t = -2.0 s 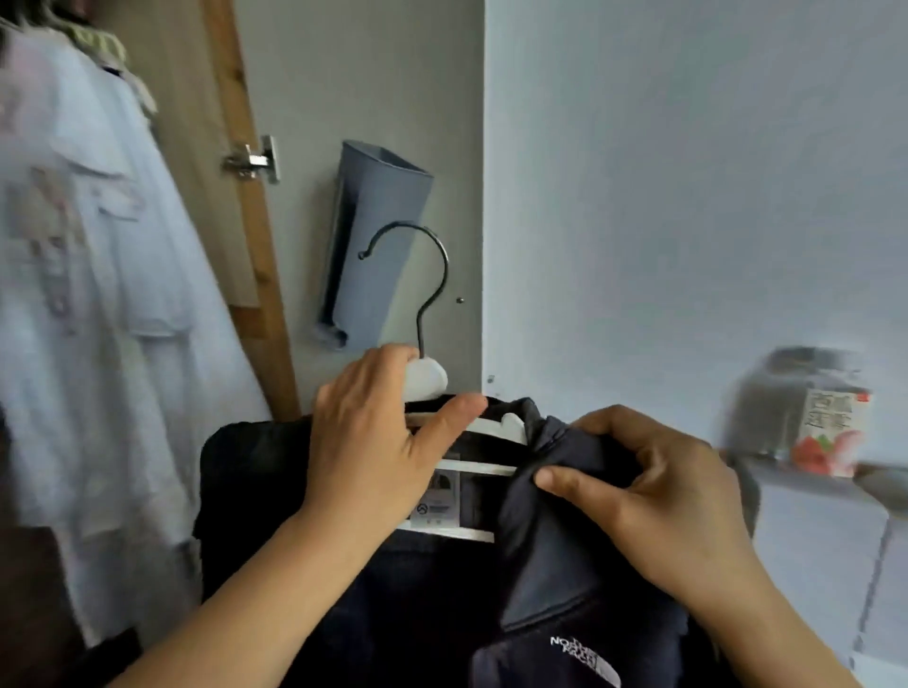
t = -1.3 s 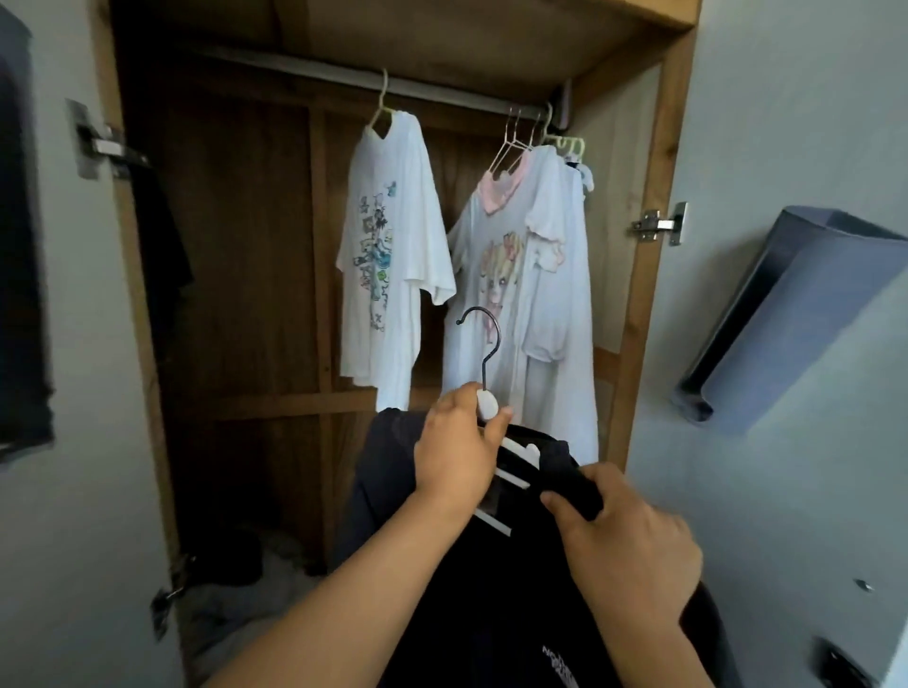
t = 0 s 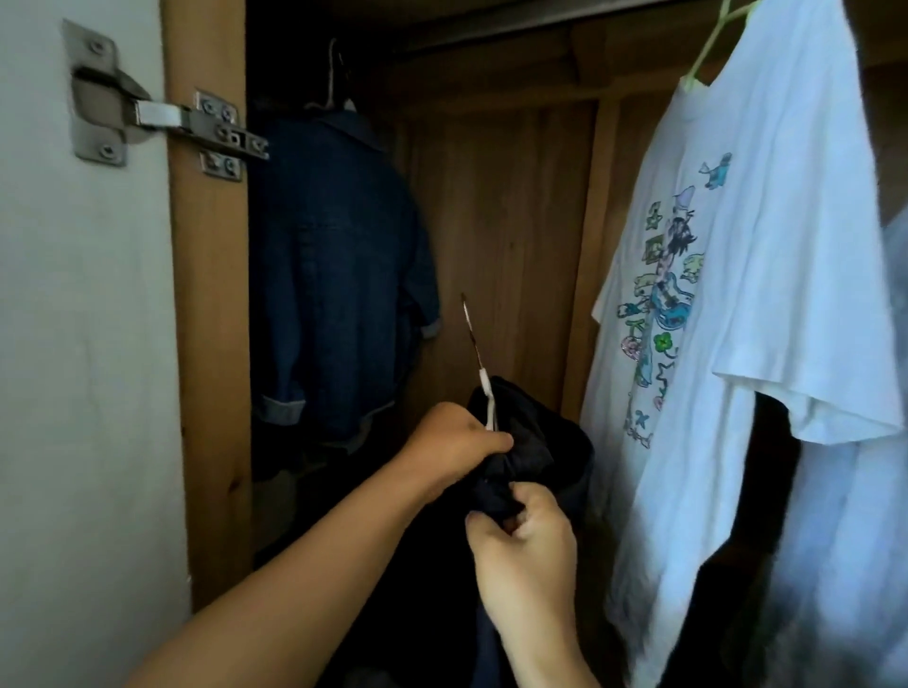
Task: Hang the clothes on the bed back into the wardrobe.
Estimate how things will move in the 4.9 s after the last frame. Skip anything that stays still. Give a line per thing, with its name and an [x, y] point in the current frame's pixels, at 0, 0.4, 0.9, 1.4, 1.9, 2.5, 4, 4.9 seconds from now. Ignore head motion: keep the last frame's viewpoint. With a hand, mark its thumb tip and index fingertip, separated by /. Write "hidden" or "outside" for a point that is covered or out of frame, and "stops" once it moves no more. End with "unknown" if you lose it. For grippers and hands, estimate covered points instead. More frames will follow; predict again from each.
black jacket on a white hanger: [440, 582] [465, 498] [441, 366] [401, 271] [378, 231] [357, 243] [340, 413] [340, 413]
left hand: [512, 441]/[483, 452] [430, 365]/[428, 380] [421, 187]/[411, 185] [379, 95]/[380, 86] [345, 96]/[358, 101] [339, 114]/[344, 107] outside unknown
right hand: [466, 508]/[478, 492] [517, 404]/[523, 395] [482, 265]/[520, 203] [452, 170]/[465, 140] [397, 177]/[427, 138] [383, 208]/[402, 177] outside unknown

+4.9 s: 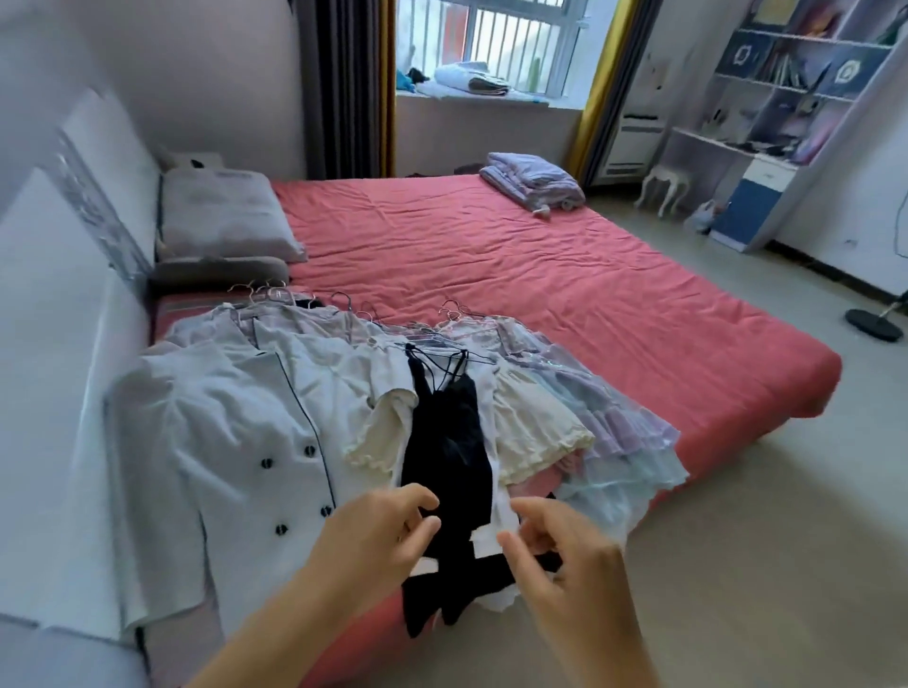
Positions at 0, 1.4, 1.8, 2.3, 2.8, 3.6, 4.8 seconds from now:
black camisole on a blue hanger: [447, 461] [436, 465] [438, 420] [462, 394] [527, 438] hidden hidden
left hand: [442, 511]/[449, 497] [423, 335]/[423, 338] [418, 317]/[418, 313] [472, 277]/[471, 286] [601, 268]/[606, 281] unknown
right hand: [502, 533]/[500, 510] [461, 346]/[466, 352] [468, 324]/[466, 321] [529, 301]/[528, 296] [693, 344]/[693, 345] unknown

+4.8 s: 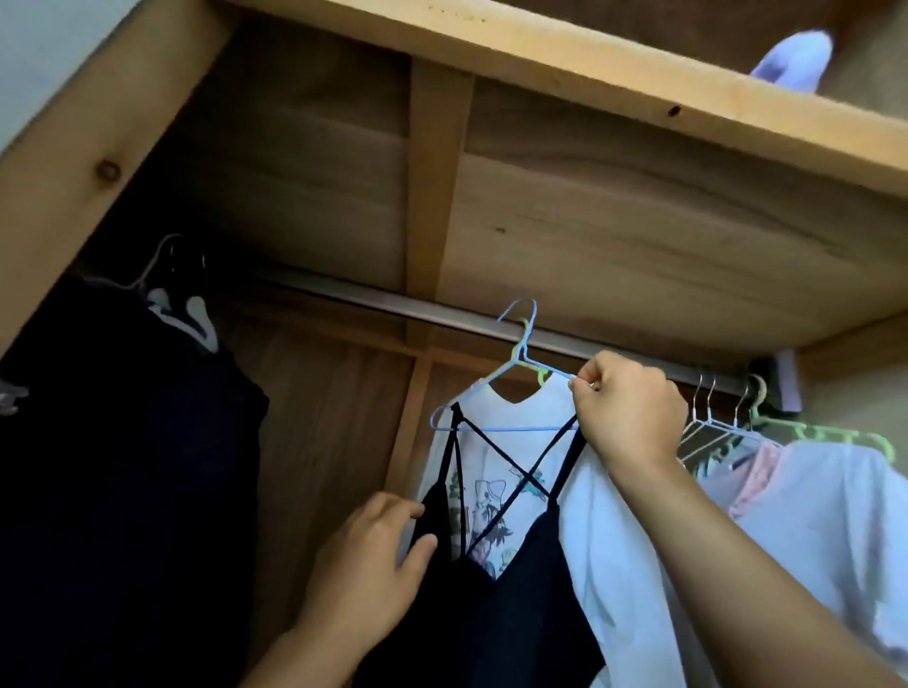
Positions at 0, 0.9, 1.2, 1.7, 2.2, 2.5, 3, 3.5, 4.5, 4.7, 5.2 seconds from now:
black camisole on a blue hanger: [490, 624] outside stops
left hand: [438, 523]/[433, 494] [397, 590]/[395, 561] outside unknown
right hand: [586, 375]/[585, 379] [530, 458]/[553, 436] outside unknown

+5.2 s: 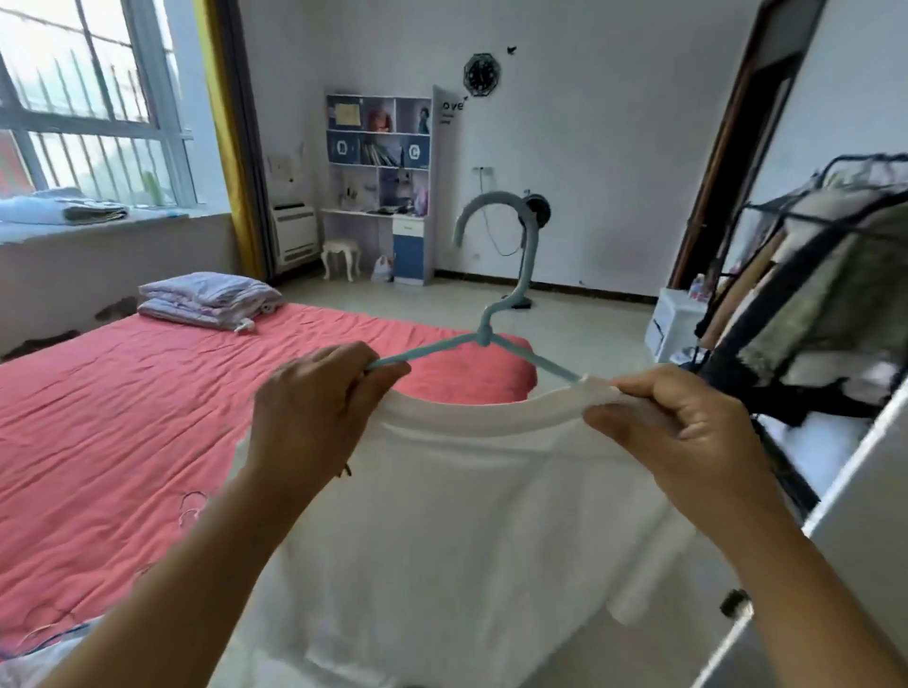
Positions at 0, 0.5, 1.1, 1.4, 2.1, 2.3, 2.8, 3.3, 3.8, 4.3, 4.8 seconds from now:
white T-shirt on a light blue hanger: [468, 553] outside outside hidden hidden hidden hidden hidden hidden hidden hidden
left hand: [398, 361]/[368, 391] outside/[891, 421] outside unknown
right hand: [582, 414]/[588, 396] outside unknown

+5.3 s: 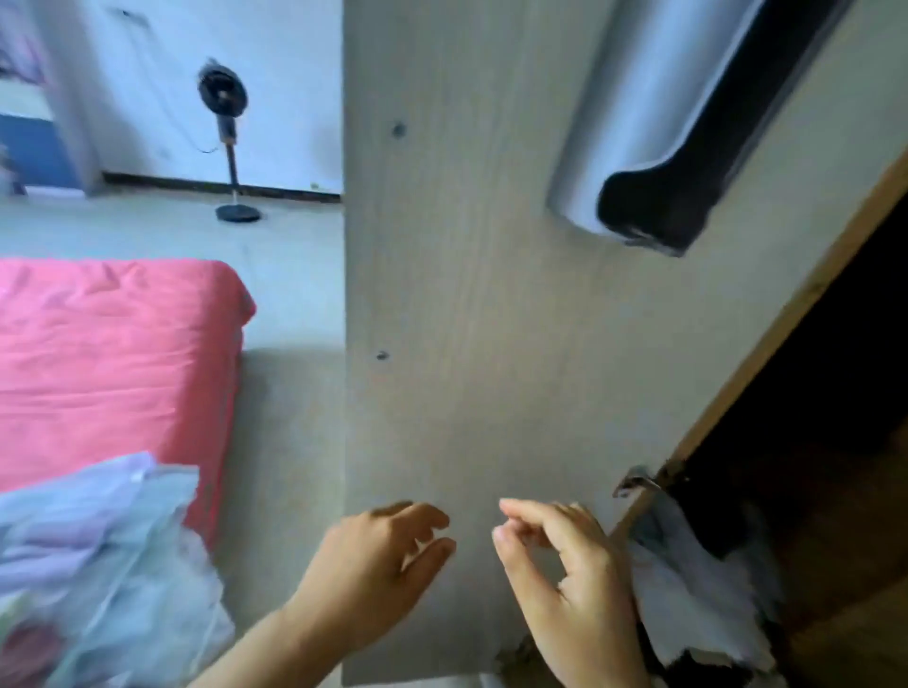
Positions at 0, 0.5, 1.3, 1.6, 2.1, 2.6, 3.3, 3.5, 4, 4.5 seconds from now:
left hand: [454, 549]/[459, 513] outside outside outside outside outside outside outside [556, 543]/[596, 508] outside
right hand: [499, 525]/[492, 506] outside outside outside outside outside outside [50, 607]/[50, 607] outside unknown

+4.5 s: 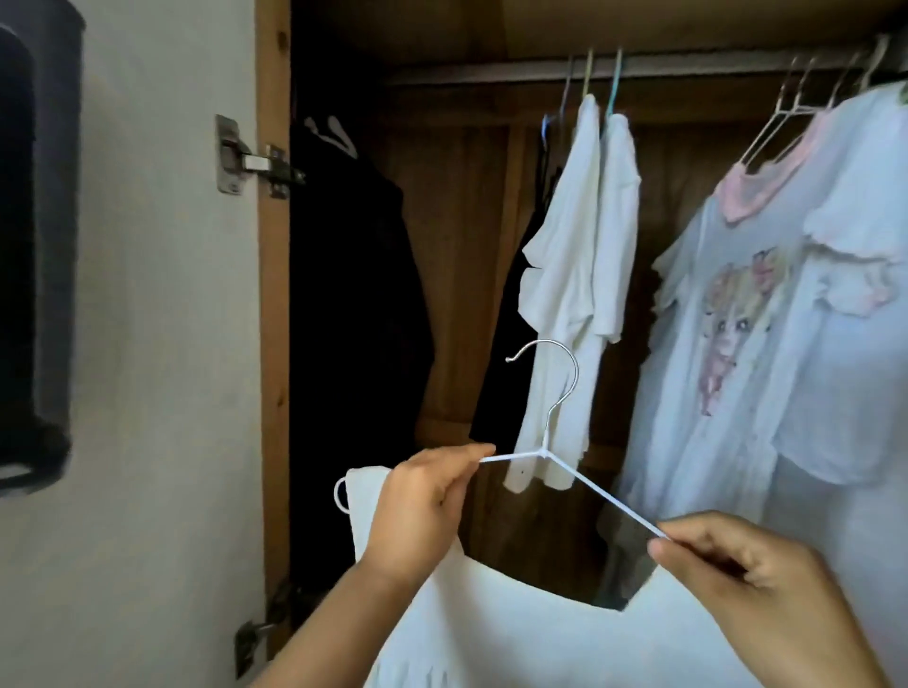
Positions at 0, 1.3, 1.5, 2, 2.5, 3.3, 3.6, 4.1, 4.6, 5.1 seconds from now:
cream sleeveless dress on a wire hanger: [539, 645] [688, 320] [674, 267] [655, 220] [642, 231] [535, 341] hidden hidden hidden hidden
left hand: [470, 464]/[493, 448] [614, 200]/[617, 194] [643, 144]/[643, 127] [644, 134]/[645, 114] [626, 144]/[628, 117] [427, 526]/[439, 500] outside unknown
right hand: [643, 554]/[644, 539] [682, 210]/[689, 174] [667, 166]/[675, 145] [628, 140]/[642, 113] [621, 149]/[633, 132] [439, 499]/[433, 483] outside unknown

